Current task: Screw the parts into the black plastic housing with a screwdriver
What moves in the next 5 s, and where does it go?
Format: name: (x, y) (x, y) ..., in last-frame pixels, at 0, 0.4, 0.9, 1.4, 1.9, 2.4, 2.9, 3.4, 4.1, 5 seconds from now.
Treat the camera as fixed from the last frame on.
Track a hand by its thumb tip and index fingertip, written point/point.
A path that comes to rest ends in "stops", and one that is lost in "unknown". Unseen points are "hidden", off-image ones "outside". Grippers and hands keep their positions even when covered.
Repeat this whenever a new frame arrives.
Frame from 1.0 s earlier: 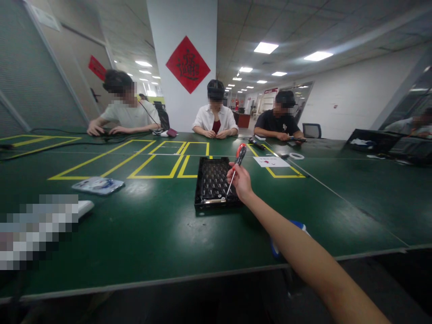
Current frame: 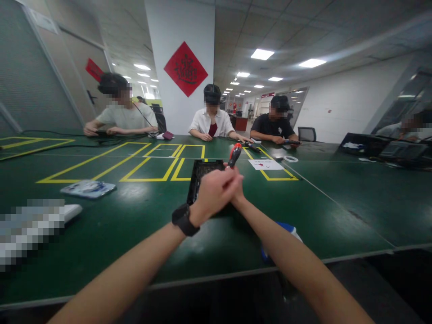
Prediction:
red and black screwdriver: (228, 164) (229, 163) (221, 162) stops
left hand: (242, 186)/(237, 192) (219, 194)/(217, 190) (219, 195)/(218, 197) (218, 194)/(217, 197) (218, 195)/(215, 196) (218, 195)/(215, 196) (219, 197)/(214, 195) (217, 195)/(218, 194) (219, 197)/(217, 194) (220, 197)/(214, 196)

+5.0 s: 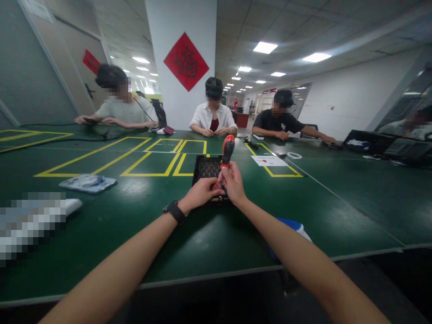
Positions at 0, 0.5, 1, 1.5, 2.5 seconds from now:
red and black screwdriver: (226, 159) (228, 160) (228, 161) (228, 161) (221, 151)
left hand: (224, 192)/(219, 192) (223, 191)/(221, 191) (220, 190)/(222, 192) (222, 191)/(222, 191) (206, 169)/(202, 173)
right hand: (225, 167)/(223, 166) (227, 167)/(223, 163) (228, 167)/(223, 163) (229, 167)/(223, 163) (229, 162)/(227, 157)

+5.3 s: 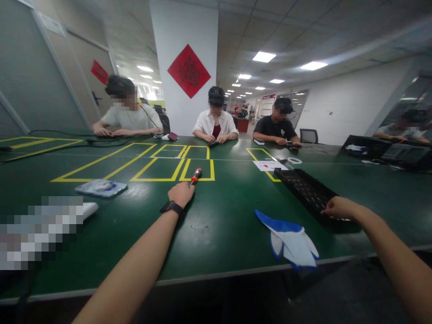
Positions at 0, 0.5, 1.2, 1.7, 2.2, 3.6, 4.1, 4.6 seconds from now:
small green and tan circuit board: hidden (336, 217) (336, 217) (337, 217) hidden (335, 216) (336, 217) (322, 207)
right hand: (322, 211)/(330, 217) (322, 212)/(331, 216) (322, 210)/(330, 217) (318, 199)/(324, 201) unknown

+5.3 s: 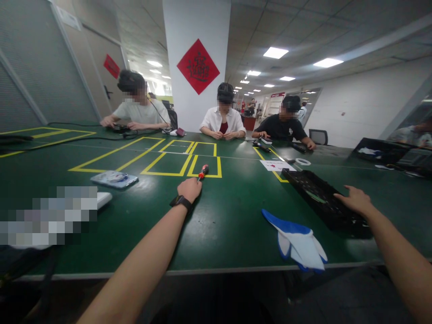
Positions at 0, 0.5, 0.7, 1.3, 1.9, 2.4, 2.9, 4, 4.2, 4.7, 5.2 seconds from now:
red and black screwdriver: (202, 176) (202, 175) (200, 173) (196, 163) (233, 169) (256, 170) (247, 180) (256, 183) stops
black plastic housing: (323, 197) (302, 184) (294, 178) (220, 187) stops
small green and tan circuit board: (315, 197) (315, 197) (315, 197) (315, 197) (315, 197) (215, 186) (215, 187) (222, 179) (225, 181) (228, 176) (226, 184)
left hand: (200, 182)/(197, 186) (201, 180)/(195, 185) (200, 177)/(196, 184) (194, 171)/(194, 181) (221, 179)/(211, 188) (216, 176)/(213, 181) (217, 193)/(218, 186) (221, 176)/(223, 176) (224, 179)/(224, 179) (224, 179)/(223, 176) (223, 182)/(224, 182)

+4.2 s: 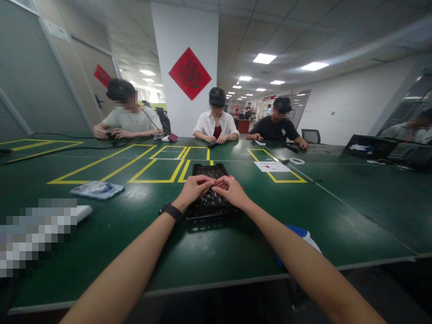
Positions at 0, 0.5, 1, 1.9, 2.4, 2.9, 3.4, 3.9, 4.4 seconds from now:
small green and tan circuit board: (214, 184) (218, 179) (215, 188) (209, 189) (209, 204) (207, 207) stops
left hand: (214, 182)/(214, 183) (213, 182)/(213, 180) (213, 185)/(215, 186) (193, 184)/(193, 176) (193, 180)/(194, 173) (195, 181)/(196, 174) (195, 181)/(196, 174) (195, 180)/(196, 174) (197, 186)/(199, 175)
right hand: (214, 189)/(215, 186) (222, 179)/(225, 180) (219, 191)/(218, 188) (215, 195)/(213, 190) (215, 205)/(212, 199) (213, 208)/(211, 206) stops

